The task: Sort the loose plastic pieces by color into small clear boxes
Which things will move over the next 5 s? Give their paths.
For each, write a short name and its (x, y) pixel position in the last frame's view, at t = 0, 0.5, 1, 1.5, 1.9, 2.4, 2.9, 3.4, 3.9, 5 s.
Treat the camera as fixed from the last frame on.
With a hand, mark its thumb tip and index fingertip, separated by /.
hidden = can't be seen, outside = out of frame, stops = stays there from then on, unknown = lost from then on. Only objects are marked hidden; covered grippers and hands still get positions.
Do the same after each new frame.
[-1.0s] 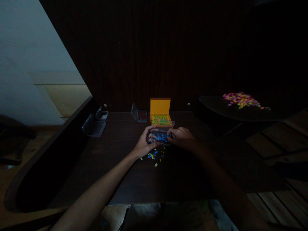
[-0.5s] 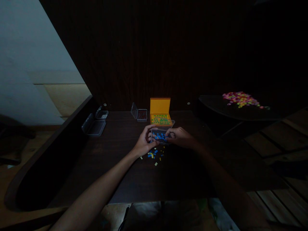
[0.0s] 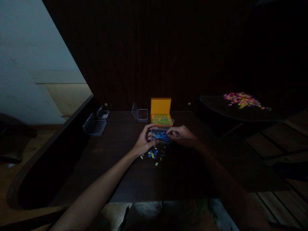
clear plastic box of blue pieces: (161, 135) (160, 135) (156, 131) (156, 131) (157, 131) (157, 131) (161, 135) (161, 135) (158, 133) (156, 131)
left hand: (159, 143)/(156, 126) (159, 141)/(154, 125) (155, 137)/(149, 123) (155, 137)/(150, 123) (155, 138)/(150, 124) (156, 138)/(151, 124) (161, 143)/(156, 127) (160, 142)/(156, 126) (157, 139)/(152, 124) (156, 138)/(151, 124)
right hand: (168, 137)/(166, 137) (170, 134)/(167, 133) (170, 147)/(169, 145) (171, 144)/(170, 143) (170, 143)/(170, 144) (170, 137)/(170, 138) (168, 134)/(167, 135) (168, 134)/(167, 134) (167, 134)/(165, 134) (159, 143)/(157, 142)

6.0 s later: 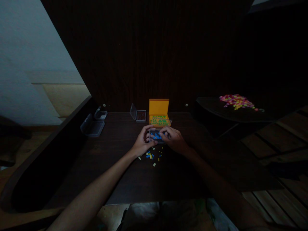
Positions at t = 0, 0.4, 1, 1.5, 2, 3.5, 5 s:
right hand: (161, 134)/(161, 135) (162, 135)/(158, 135) (161, 135)/(158, 135) (160, 136)/(158, 137) (160, 136)/(158, 137) (164, 134)/(159, 133) (155, 156)/(153, 156)

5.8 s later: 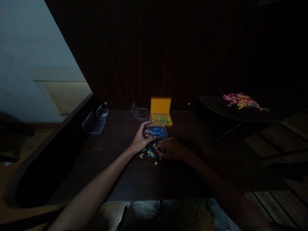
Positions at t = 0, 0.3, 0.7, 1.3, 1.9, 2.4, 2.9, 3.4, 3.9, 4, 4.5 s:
left hand: (156, 138)/(151, 124) (157, 138)/(151, 124) (157, 139)/(152, 124) (161, 142)/(156, 126) (161, 142)/(156, 126) (160, 142)/(156, 126) stops
right hand: (158, 152)/(158, 152) (158, 151)/(159, 152) (160, 146)/(161, 147) (165, 134)/(164, 135) (165, 134)/(164, 136) (167, 136)/(164, 135) (167, 137)/(163, 136) (168, 137)/(164, 137) (168, 137)/(164, 137) (167, 138)/(164, 138) (169, 136)/(166, 137)

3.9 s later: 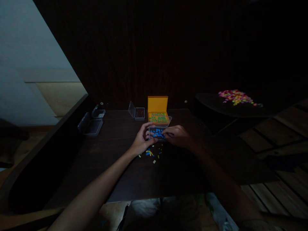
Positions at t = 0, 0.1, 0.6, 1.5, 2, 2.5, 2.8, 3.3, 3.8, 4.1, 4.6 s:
right hand: (166, 135)/(162, 136) (165, 136)/(162, 137) (167, 134)/(164, 135) (161, 153)/(160, 155) (165, 131)/(163, 133) (164, 132)/(163, 134) (165, 132)/(162, 133) (166, 133)/(162, 134) (166, 132)/(163, 133) (158, 147)/(155, 147) (150, 157)/(149, 158)

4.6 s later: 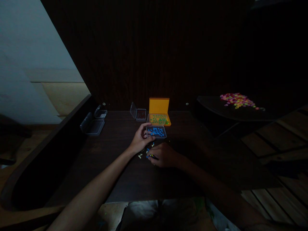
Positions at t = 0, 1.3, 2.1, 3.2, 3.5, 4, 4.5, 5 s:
clear plastic box of blue pieces: (156, 131) (157, 132) (160, 135) stops
left hand: (155, 138)/(151, 125) (155, 140)/(152, 125) (160, 144)/(157, 129) stops
right hand: (150, 159)/(149, 159) (150, 157)/(149, 157) (161, 133)/(159, 132) (159, 134)/(158, 133) (159, 134)/(158, 134) (160, 135)/(157, 134) (162, 135)/(157, 133) (163, 134)/(158, 134)

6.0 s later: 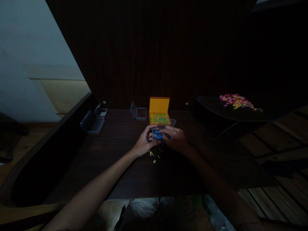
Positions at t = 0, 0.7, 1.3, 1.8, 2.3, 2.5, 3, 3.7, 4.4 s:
clear plastic box of blue pieces: (161, 134) (157, 131) (154, 129) (155, 129) stops
left hand: (161, 143)/(158, 128) (157, 139)/(153, 124) (154, 136)/(149, 121) stops
right hand: (163, 134)/(158, 133) (166, 130)/(160, 129) (152, 150)/(149, 149) (151, 151)/(150, 152) (152, 150)/(152, 152) (153, 150)/(153, 152) (152, 150)/(150, 147) (152, 150)/(151, 150) (152, 150)/(154, 151)

